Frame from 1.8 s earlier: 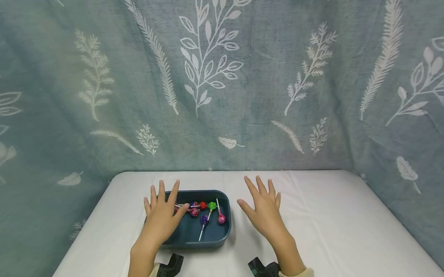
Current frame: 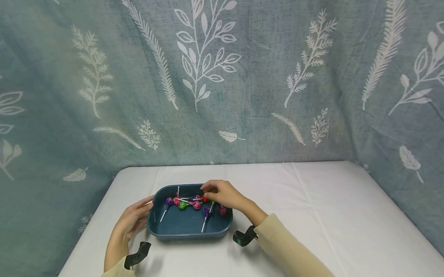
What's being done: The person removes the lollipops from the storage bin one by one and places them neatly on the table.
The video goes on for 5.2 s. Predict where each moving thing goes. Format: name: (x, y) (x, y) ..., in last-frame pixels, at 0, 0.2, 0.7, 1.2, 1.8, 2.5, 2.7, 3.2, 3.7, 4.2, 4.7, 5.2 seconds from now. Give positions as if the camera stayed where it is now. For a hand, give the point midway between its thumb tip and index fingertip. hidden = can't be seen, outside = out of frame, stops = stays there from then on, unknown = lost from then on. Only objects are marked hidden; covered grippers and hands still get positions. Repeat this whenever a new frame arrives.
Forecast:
red lollipop: (204, 199) (204, 199) (204, 201) (203, 202) (202, 207) (201, 204) (203, 203) (207, 199) (213, 199) (223, 190) (234, 191) (242, 191)
right hand: (209, 190) (207, 190) (206, 196) (209, 198) (207, 205) (207, 201) (207, 199) (213, 195) (218, 193) (229, 185) (239, 186) (247, 185)

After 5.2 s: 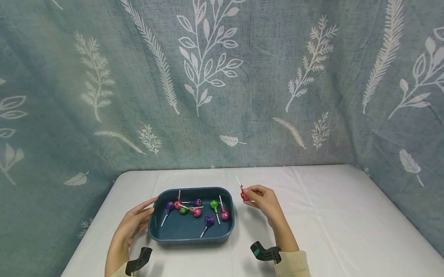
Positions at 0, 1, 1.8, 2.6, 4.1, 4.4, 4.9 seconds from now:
red lollipop: (243, 195) (250, 202) stops
right hand: (248, 189) (257, 197) (257, 200) (257, 196) (222, 188) (213, 189) (202, 192)

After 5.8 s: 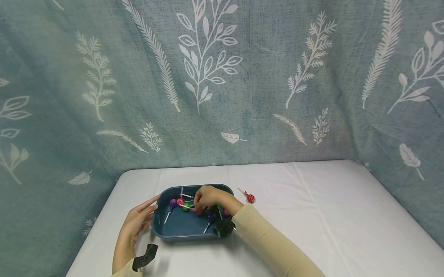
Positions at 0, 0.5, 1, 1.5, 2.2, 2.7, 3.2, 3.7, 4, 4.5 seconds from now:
pink lollipop: (198, 211) (198, 211) (197, 210) (200, 208) (208, 201) (219, 195) (230, 193) (240, 193) (247, 192) (253, 191)
right hand: (201, 206) (203, 207) (203, 207) (204, 203) (213, 196) (223, 190) (234, 188) (244, 187) (251, 184) (256, 183)

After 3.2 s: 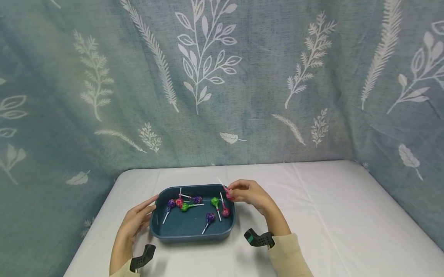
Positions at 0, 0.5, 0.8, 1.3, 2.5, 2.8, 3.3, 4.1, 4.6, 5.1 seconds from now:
pink lollipop: (229, 194) (239, 193) (246, 192) (252, 191) (256, 199) stops
right hand: (233, 188) (243, 187) (250, 184) (255, 183) (260, 192) stops

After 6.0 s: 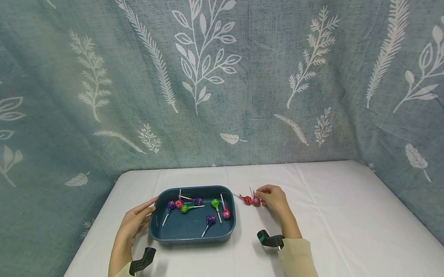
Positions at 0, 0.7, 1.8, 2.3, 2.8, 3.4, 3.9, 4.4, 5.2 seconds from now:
purple lollipop: (198, 202) (198, 202) (198, 202) (198, 202) (194, 206) (192, 206) (191, 206) (196, 206) (210, 200)
right hand: (261, 191) (262, 187) (212, 182) (202, 194) (202, 200) (201, 206) (201, 207) (204, 204) (217, 198)

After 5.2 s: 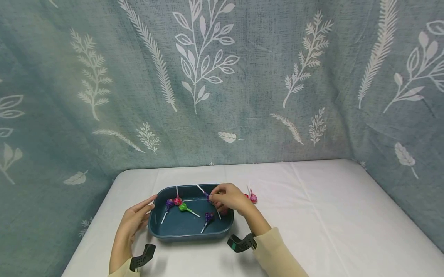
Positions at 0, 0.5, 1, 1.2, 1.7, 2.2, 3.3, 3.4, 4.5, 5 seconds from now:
purple lollipop: (209, 198) (218, 194) (227, 190) (233, 189) (245, 186) (261, 189) (262, 198) stops
right hand: (215, 195) (225, 192) (235, 186) (239, 186) (251, 182) (266, 186) (267, 194) stops

